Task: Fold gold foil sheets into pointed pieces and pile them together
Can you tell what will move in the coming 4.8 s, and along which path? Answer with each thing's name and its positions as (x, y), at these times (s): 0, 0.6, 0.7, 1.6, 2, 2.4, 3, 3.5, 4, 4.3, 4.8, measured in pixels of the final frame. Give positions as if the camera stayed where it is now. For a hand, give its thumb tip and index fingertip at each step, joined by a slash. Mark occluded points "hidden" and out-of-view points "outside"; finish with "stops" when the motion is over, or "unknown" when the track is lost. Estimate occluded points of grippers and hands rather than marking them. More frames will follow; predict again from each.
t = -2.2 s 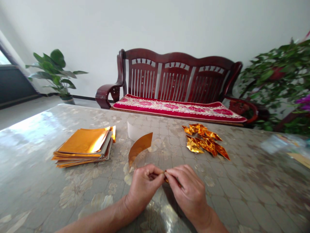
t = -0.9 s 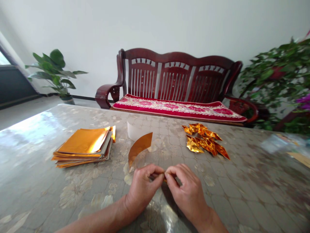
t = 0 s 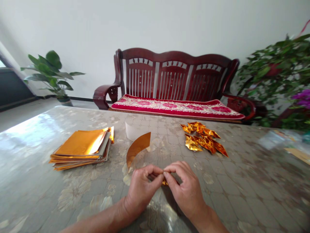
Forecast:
folded gold foil piece: (165, 181) (166, 174) (165, 171) (164, 166) (162, 166) (164, 166) (164, 167) (166, 170) (166, 171) stops
left hand: (163, 174)/(165, 178) (162, 167)/(160, 171) (161, 165)/(158, 168) (157, 161)/(154, 161) (158, 161)/(154, 162) (156, 162)/(154, 163) (154, 165)/(157, 164) (157, 172)/(163, 172) (158, 176)/(163, 175) (160, 177)/(164, 179) (158, 175)/(162, 179)
right hand: (167, 171)/(166, 175) (172, 166)/(168, 162) (173, 167)/(170, 159) (172, 176)/(170, 170) (173, 174)/(168, 172) (175, 173)/(170, 172) (176, 172)/(169, 171) (176, 172)/(171, 172) (174, 172)/(169, 172) (171, 174)/(166, 174) (171, 172)/(166, 175)

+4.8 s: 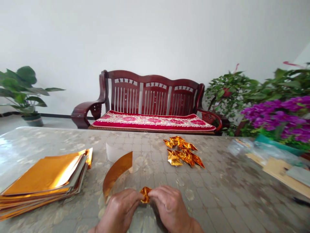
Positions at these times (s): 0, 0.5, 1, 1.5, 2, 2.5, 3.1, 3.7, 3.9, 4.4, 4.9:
folded gold foil piece: (145, 195) (144, 188) (145, 188) (143, 190) (155, 168) (166, 143) (165, 143) stops
left hand: (139, 200)/(144, 204) (136, 191)/(141, 194) (136, 191)/(141, 194) (136, 189)/(140, 193) (131, 189)/(137, 175) (135, 195)/(143, 193) (136, 195)/(142, 199) stops
right hand: (152, 193)/(148, 198) (156, 190)/(148, 188) (159, 189)/(152, 188) (156, 191)/(152, 194) (167, 173)/(163, 174) (172, 147)/(170, 148) (171, 146)/(169, 149) (182, 157)/(178, 155) (183, 163)/(180, 161) (182, 166)/(180, 160) (178, 166)/(178, 164)

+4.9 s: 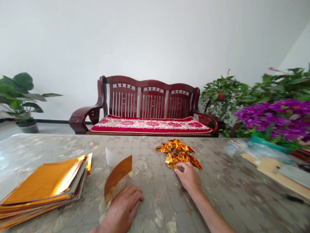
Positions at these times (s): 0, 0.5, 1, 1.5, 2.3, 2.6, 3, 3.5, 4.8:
folded gold foil piece: (172, 162) (159, 174) (151, 189) (150, 197) (149, 199) (148, 200) (148, 201) (148, 199) (147, 191)
left hand: (138, 199)/(143, 203) (134, 189)/(138, 181) (138, 194)/(145, 188) (142, 200)/(145, 202) (144, 203)/(146, 207) (144, 203)/(145, 209) (145, 204)/(145, 211) (142, 203)/(143, 210) (137, 192)/(139, 187)
right hand: (177, 168)/(176, 167) (168, 177)/(167, 180) (163, 189)/(160, 193) (159, 195)/(158, 199) (155, 199)/(155, 203) (154, 199)/(154, 205) (154, 199)/(154, 206) (155, 196)/(155, 205) (161, 191)/(153, 192)

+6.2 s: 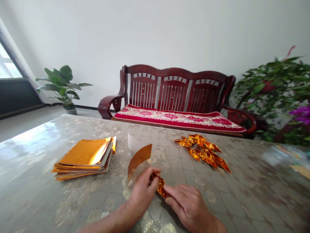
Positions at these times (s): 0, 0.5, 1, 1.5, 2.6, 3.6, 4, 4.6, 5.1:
folded gold foil piece: (159, 185) (163, 198) (160, 198) (158, 195) (157, 196) (161, 196) (164, 195) (167, 192) (170, 186)
left hand: (156, 178)/(161, 173) (159, 183)/(167, 176) (158, 184)/(157, 181) (157, 181)/(160, 181) (157, 180)/(161, 182) (155, 175)/(159, 180) (161, 179)/(162, 188) (162, 182)/(163, 187) (159, 182)/(161, 188)
right hand: (168, 196)/(164, 189) (168, 185)/(163, 181) (166, 180)/(162, 176) (166, 181)/(162, 175) (164, 180)/(163, 175) (166, 179)/(164, 183) (167, 179)/(165, 184) (168, 178)/(164, 180) (166, 180)/(166, 186)

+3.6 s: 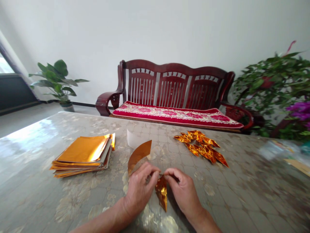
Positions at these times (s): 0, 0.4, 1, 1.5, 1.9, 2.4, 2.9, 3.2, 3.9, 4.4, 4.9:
folded gold foil piece: (161, 191) (164, 190) (167, 187) (170, 181) (171, 180) hidden hidden hidden (169, 180) (169, 178) (161, 168)
left hand: (155, 171)/(159, 175) (161, 174)/(162, 183) (162, 178)/(163, 182) (159, 177)/(161, 183) (161, 179)/(164, 184) (160, 177)/(163, 184) (160, 177)/(162, 184) (158, 176)/(160, 182) (161, 177)/(163, 181) (158, 174)/(159, 179) (154, 162)/(151, 166)
right hand: (166, 175)/(164, 178) (167, 174)/(165, 179) (168, 173)/(164, 175) (166, 176)/(166, 181) (168, 177)/(167, 182) (165, 177)/(166, 183) (164, 177)/(165, 183) (165, 177)/(164, 181) (168, 177)/(166, 171) (166, 178)/(166, 174) (185, 173)/(178, 170)

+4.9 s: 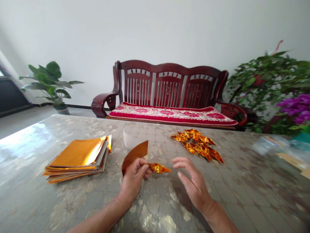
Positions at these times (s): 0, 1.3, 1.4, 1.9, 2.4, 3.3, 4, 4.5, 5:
folded gold foil piece: (158, 168) (160, 174) (160, 175) (160, 176) (158, 179) (158, 171) (179, 151) (189, 146) (186, 147)
left hand: (150, 163)/(148, 167) (155, 172)/(152, 174) (155, 172)/(153, 175) (154, 173)/(153, 177) (154, 175)/(153, 179) (153, 168)/(151, 169) (155, 175)/(155, 174) (156, 175)/(156, 178) (155, 175)/(156, 178)
right hand: (181, 172)/(175, 169) (169, 177)/(166, 178) (169, 178)/(166, 180) (168, 178)/(165, 181) (164, 180)/(164, 184) (170, 175)/(164, 176) (188, 160)/(182, 156) (195, 158)/(189, 150) (191, 160)/(186, 152)

